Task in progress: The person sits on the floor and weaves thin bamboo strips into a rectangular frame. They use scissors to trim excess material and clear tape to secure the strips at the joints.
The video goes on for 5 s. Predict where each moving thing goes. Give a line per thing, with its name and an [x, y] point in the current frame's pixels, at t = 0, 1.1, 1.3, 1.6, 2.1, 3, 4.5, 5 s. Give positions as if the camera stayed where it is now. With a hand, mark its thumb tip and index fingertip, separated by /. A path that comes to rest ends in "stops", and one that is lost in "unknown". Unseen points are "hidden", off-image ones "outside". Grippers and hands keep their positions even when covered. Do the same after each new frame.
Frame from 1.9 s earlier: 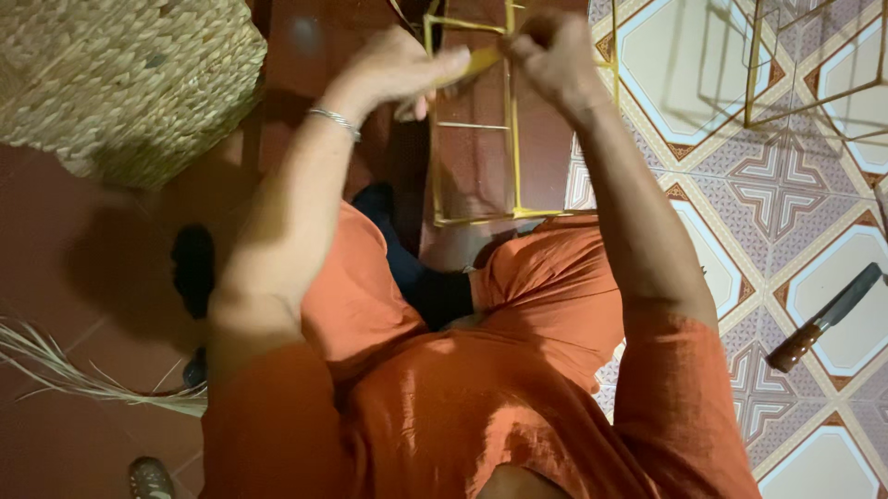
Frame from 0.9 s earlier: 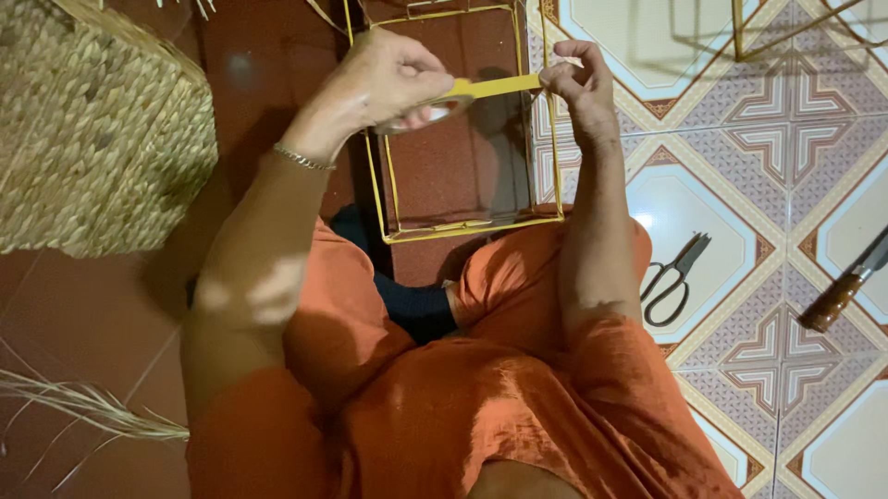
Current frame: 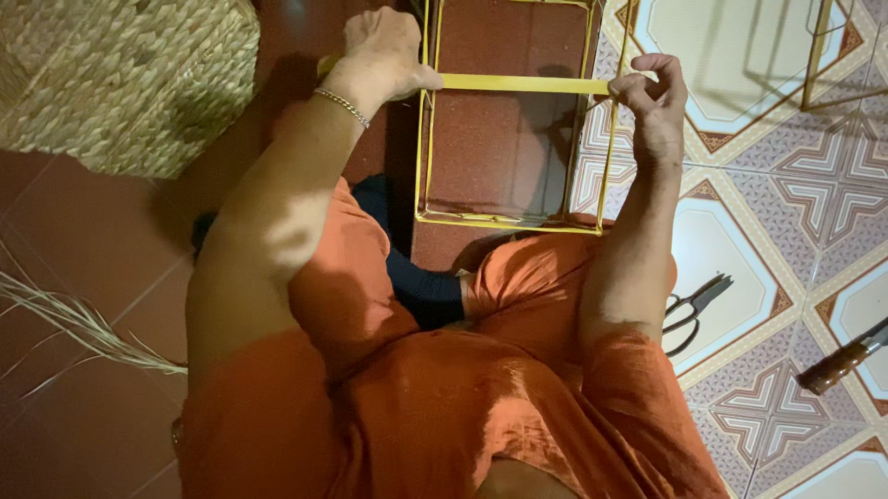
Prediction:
yellow rectangular box frame: [524, 104] [517, 102] [516, 104] [520, 112] [520, 111] [487, 77] [534, 68] [530, 59]
roll of yellow tape: [354, 69] [352, 90] [354, 94] [359, 103] [395, 101] [444, 43] hidden [386, 60]
left hand: [437, 87]/[403, 60] [445, 97]/[427, 84] [452, 103]/[433, 87] [439, 107]/[450, 59] [395, 121]/[388, 105] [412, 27]/[432, 39] [470, 45]/[463, 33] [468, 37]/[469, 35]
right hand: [623, 86]/[638, 64] [590, 95]/[589, 107] [548, 100]/[537, 97] [463, 107]/[453, 96] [432, 97]/[442, 97] [554, 28]/[556, 38] [594, 44]/[605, 29] [600, 34]/[599, 31]

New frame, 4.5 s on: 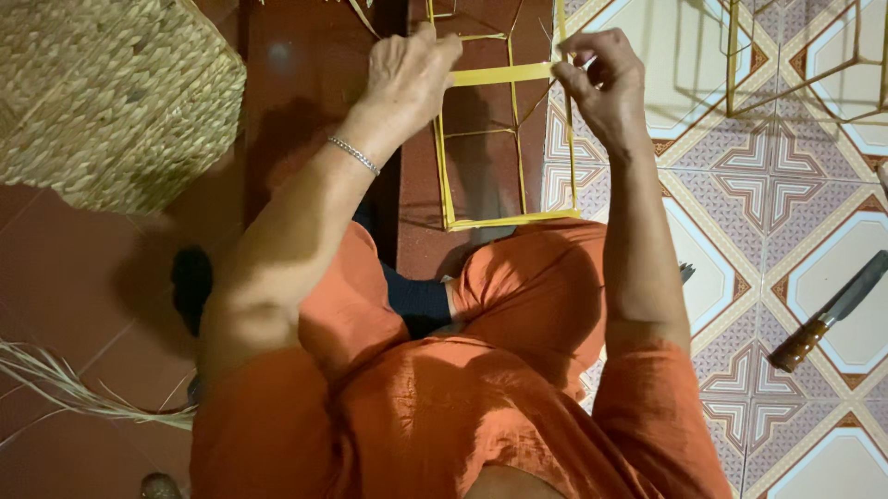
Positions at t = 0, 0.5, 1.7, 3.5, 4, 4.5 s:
yellow rectangular box frame: [502, 90] [498, 83] [494, 73] [503, 115] [504, 130] [509, 125]
right hand: [554, 67]/[563, 54] [559, 59]/[558, 57] [549, 10]/[558, 14] [574, 129]/[580, 121] [585, 178]/[565, 180] [590, 174]/[567, 164]

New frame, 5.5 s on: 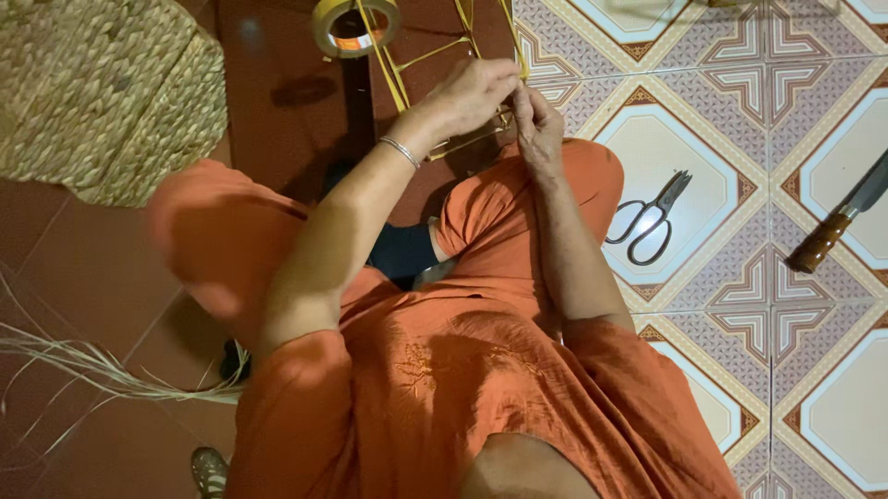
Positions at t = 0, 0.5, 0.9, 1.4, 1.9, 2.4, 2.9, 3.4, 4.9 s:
yellow rectangular box frame: [451, 55] [441, 32] [455, 39] [460, 54] [447, 57] [453, 48] [428, 46] [411, 41] [412, 31]
roll of yellow tape: [355, 22] [355, 22] [355, 22] [355, 22] [355, 22] [355, 22] [350, 67] [371, 92] [358, 97]
left hand: [518, 82]/[519, 84] [510, 79]/[507, 86] [491, 79]/[487, 86] [454, 117]/[436, 130] [471, 137]/[459, 104] [343, 42]/[328, 20] [367, 40]/[345, 23] [387, 41]/[377, 57] [403, 22]/[407, 14]
right hand: [520, 93]/[507, 94] [508, 108]/[515, 96] [521, 103]/[518, 103] [527, 98]/[532, 90] [540, 97]/[546, 94] [553, 94]/[562, 83] [555, 103]/[574, 87] [428, 137]/[422, 112] [430, 3]/[438, 12]

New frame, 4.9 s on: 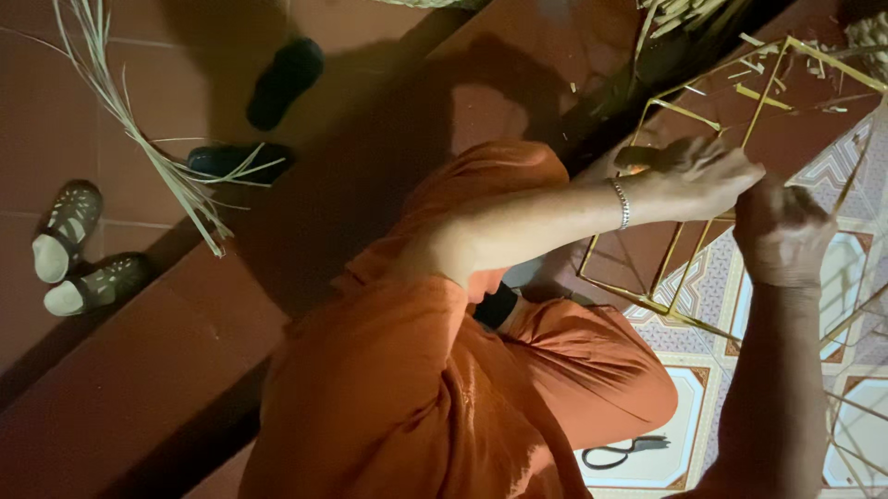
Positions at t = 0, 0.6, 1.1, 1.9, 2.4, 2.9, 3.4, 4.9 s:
yellow rectangular box frame: [728, 187] [705, 178] [704, 182] [735, 182] [721, 202] [724, 203] [729, 194] [732, 199]
roll of yellow tape: [641, 164] [642, 143] [677, 167] [740, 211] [695, 183] [687, 183] hidden [712, 198]
black scissors: [622, 449] [622, 449] [636, 437] [659, 418] [646, 418] [787, 412] [799, 281] [869, 317]
left hand: [740, 182]/[742, 178] [709, 170]/[701, 170] [728, 166]/[710, 161] [707, 151]/[702, 146] [692, 150]/[687, 148] [698, 163]/[691, 156] [700, 169]/[690, 161] [716, 184]/[707, 180]
right hand: [761, 194]/[760, 205] [779, 198]/[795, 210] [772, 193]/[838, 176] [620, 415]/[637, 427] [619, 408]/[639, 424] [799, 443]/[766, 383] [800, 256]/[711, 261] outside/[813, 274]

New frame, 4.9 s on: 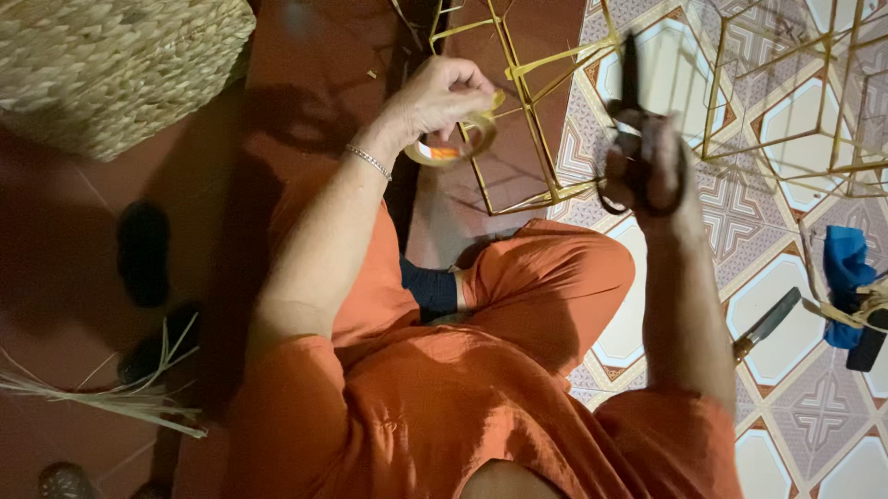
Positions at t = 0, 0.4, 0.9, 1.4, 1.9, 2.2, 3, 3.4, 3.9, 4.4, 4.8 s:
yellow rectangular box frame: [534, 90] [534, 90] [534, 90] [534, 90] [535, 87] [534, 87] [528, 82] [534, 89] [541, 73] [561, 99] [562, 111]
roll of yellow tape: [451, 137] [466, 133] [474, 128] [481, 125] [471, 131] [440, 136] [418, 108] [458, 113] [432, 135] [416, 138] [477, 202]
black scissors: [635, 136] [670, 266] [631, 295] [696, 271] stops
left hand: [490, 101]/[485, 103] [491, 78]/[486, 84] [494, 70]/[488, 76] [492, 61]/[489, 71] [494, 72]/[494, 79] [494, 110]/[481, 110] [471, 107]/[470, 108] [477, 105]/[465, 112] [473, 116]/[463, 112] [446, 117]/[439, 117] [488, 199]/[480, 198]
right hand: [679, 115]/[612, 113] [654, 260]/[661, 261] [620, 291]/[634, 293] [613, 157]/[645, 130] [594, 162]/[625, 136] [592, 107]/[609, 84] [533, 56]/[538, 41] [586, 62]/[612, 13] [610, 39]/[616, 34] [545, 163]/[545, 161] [560, 153]/[569, 155]

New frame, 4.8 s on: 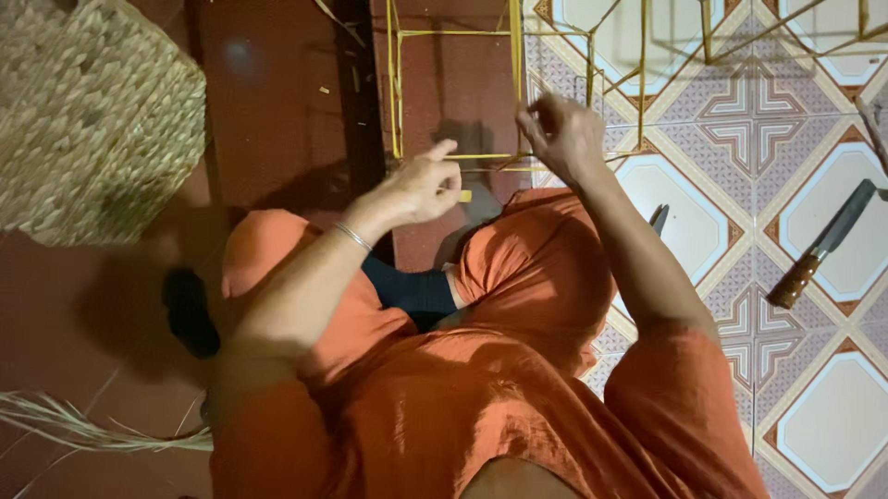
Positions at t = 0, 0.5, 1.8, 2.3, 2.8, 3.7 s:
yellow rectangular box frame: [516, 69] [507, 74] [498, 86] [506, 92] [505, 81] [519, 84]
roll of yellow tape: [444, 197] [446, 198] [448, 197] [453, 196] [447, 189] [453, 181]
right hand: [521, 118]/[534, 116] [508, 24]/[516, 33] [502, 88]/[501, 102] [496, 152]/[508, 147] [541, 137]/[560, 134] [642, 113]/[656, 110]

